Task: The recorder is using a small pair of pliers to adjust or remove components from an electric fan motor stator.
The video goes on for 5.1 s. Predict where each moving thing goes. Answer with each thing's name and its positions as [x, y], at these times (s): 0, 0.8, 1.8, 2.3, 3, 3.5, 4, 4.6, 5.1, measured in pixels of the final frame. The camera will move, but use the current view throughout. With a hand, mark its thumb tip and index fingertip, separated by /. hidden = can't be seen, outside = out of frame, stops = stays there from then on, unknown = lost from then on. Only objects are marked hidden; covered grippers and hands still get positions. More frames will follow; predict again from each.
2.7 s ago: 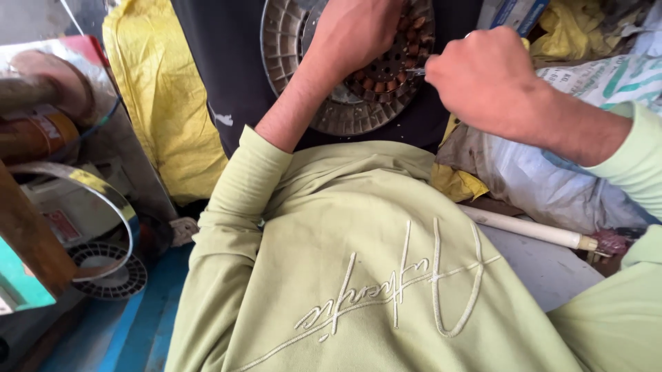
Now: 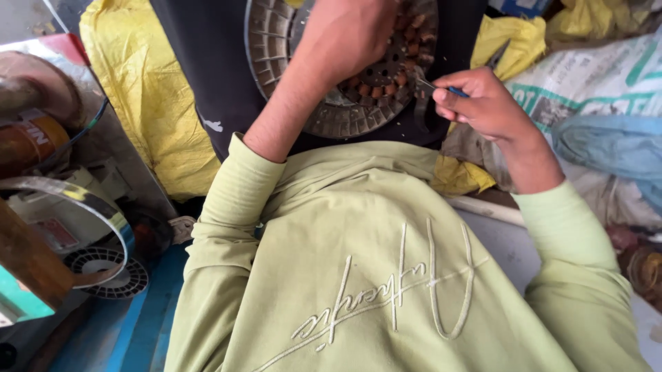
small blue-handled pliers: [439, 90] [436, 91] [425, 67] [442, 70] [435, 53] [440, 53] [434, 59] [429, 46] [435, 59]
fan motor stator with copper coils: [383, 54] [385, 50] [381, 44] [381, 40] [381, 35] [377, 32] [378, 36] [377, 32] [373, 32]
right hand: [438, 94]/[435, 105] [426, 94]/[429, 84] [436, 75]/[430, 66] [431, 76]/[433, 62] [437, 53]/[438, 45] [439, 58]/[440, 48] [431, 63]/[433, 51] [434, 42]/[437, 39] [425, 60]/[433, 47]

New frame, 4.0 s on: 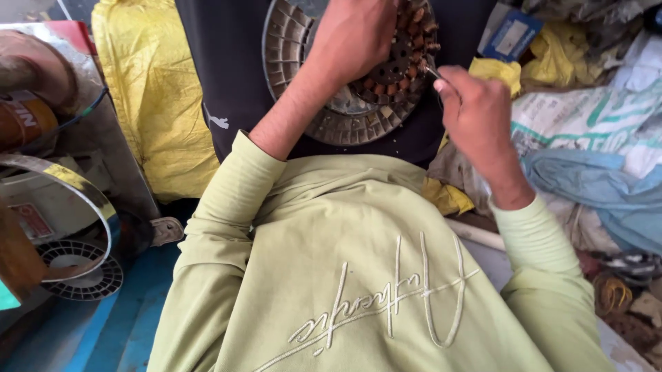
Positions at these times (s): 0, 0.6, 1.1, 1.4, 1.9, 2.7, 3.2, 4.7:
small blue-handled pliers: [438, 80] [436, 67] [439, 80] [427, 88] [433, 84] [432, 98] [442, 92] [426, 88]
left hand: [392, 12]/[392, 2] [390, 12]/outside [388, 9]/outside stops
right hand: [434, 83]/[437, 73] [442, 62]/[444, 61] [430, 79]/[437, 69] [432, 80]/[429, 86] [426, 85]/[428, 74] [417, 91]/[430, 109] [437, 97]/[436, 89] [424, 87]/[436, 91]

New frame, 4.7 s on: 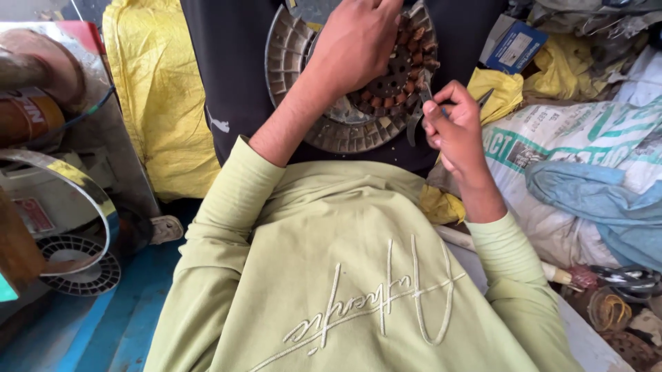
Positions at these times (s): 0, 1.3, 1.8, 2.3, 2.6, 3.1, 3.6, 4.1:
small blue-handled pliers: [427, 102] [435, 114] [432, 95] [423, 105] [431, 106] [432, 129] [433, 113] [433, 117]
left hand: [396, 24]/[395, 8] [401, 20]/[401, 11] [400, 22]/[405, 7] [396, 20]/[396, 11] [398, 24]/[399, 17] [393, 32]/[396, 25] [386, 37]/[400, 20] [386, 35]/[399, 17]
right hand: [426, 102]/[437, 106] [430, 114]/[439, 106] [433, 105]/[436, 90] [432, 118]/[428, 96] [435, 120]/[437, 99] [430, 135]/[434, 118] [430, 112]/[432, 101] [439, 124]/[438, 104]

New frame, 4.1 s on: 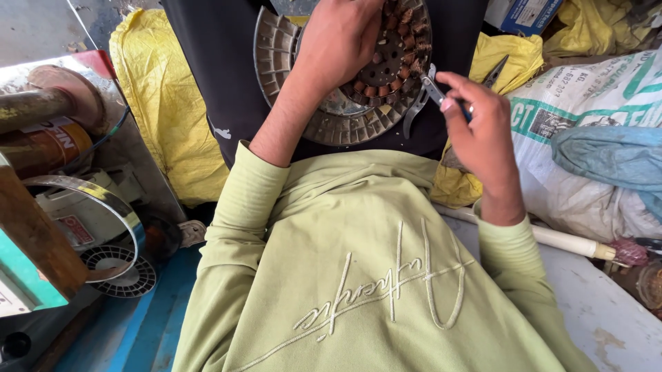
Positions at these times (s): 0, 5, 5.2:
small blue-handled pliers: [434, 95] [412, 102] [405, 106]
fan motor stator with copper coils: [382, 53] [372, 49] [367, 57]
left hand: [374, 17]/outside [390, 18]/[389, 14] [386, 21]/[386, 15]
right hand: [442, 102]/[438, 81] [400, 105]/[405, 96] [398, 109]/[402, 101]

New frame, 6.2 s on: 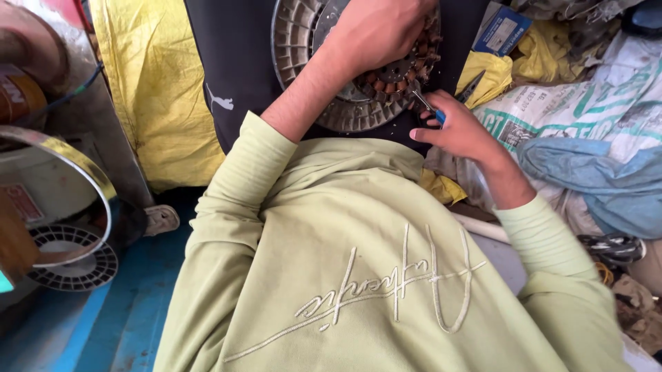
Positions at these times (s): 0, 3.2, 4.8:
small blue-handled pliers: [428, 106] [425, 114] [410, 124]
fan motor stator with copper coils: [391, 49] [387, 66] [383, 60]
left hand: [421, 19]/[422, 11] [405, 39]/[402, 36] [405, 35]/[402, 31]
right hand: [413, 134]/[415, 106] [430, 111]/[428, 116] [408, 141]/[396, 133]

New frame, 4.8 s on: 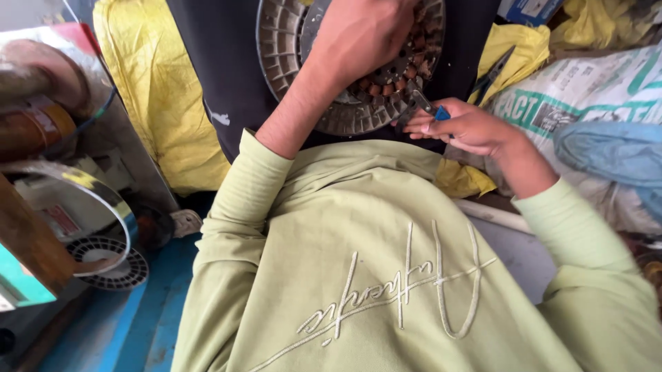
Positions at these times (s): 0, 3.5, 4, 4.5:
small blue-handled pliers: [427, 109] [441, 104] [442, 110] [434, 111]
right hand: [426, 128]/[413, 119] [421, 114]/[434, 118] [432, 111]/[444, 115] [441, 112]/[416, 111]

